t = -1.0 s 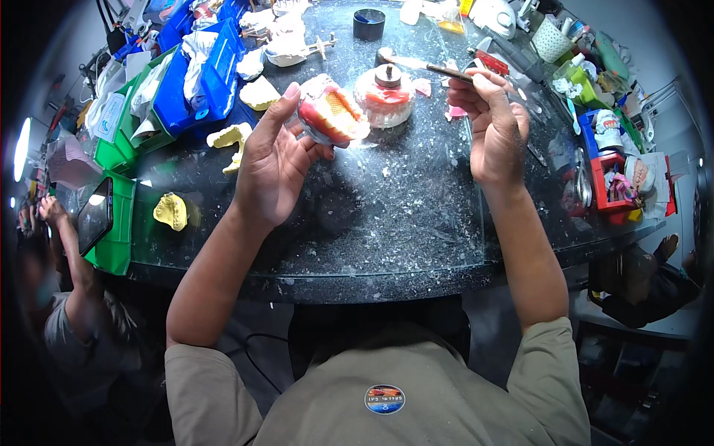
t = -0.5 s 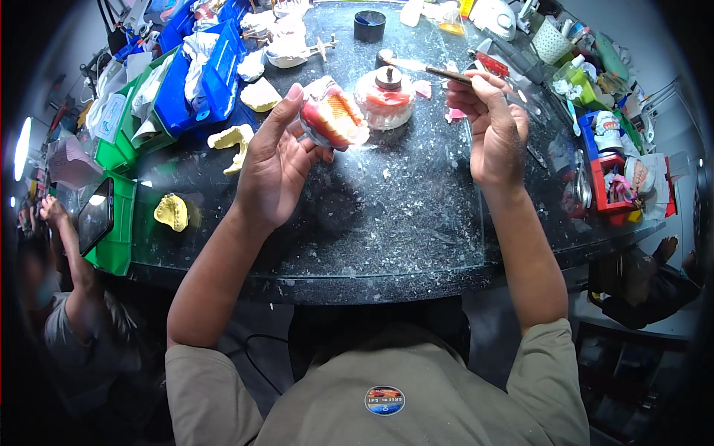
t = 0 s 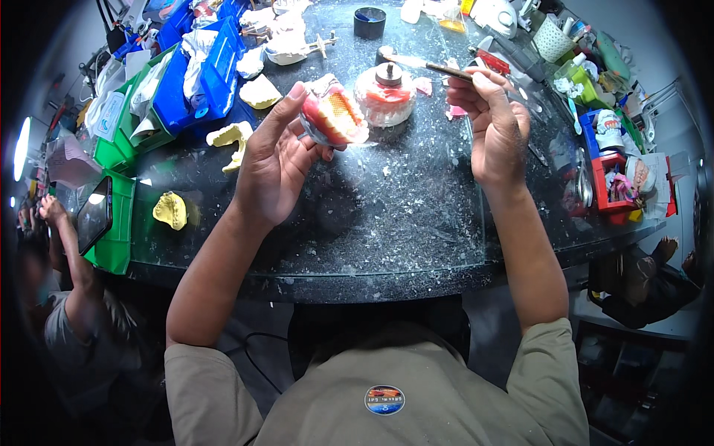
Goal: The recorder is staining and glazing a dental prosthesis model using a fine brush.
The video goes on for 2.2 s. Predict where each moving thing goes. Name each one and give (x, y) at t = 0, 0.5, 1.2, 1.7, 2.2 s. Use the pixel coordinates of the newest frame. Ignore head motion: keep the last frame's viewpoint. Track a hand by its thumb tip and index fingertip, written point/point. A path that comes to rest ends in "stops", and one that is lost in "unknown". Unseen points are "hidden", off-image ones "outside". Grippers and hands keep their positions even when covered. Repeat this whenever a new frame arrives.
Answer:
metal wax knife with dark handle: (450, 71) (450, 70) (429, 102) (427, 110) (429, 123)
right hand: (483, 80)/(471, 72) (485, 81)/(472, 73) (453, 102)/(436, 92) (450, 110)/(435, 98) (430, 129)/(428, 113)

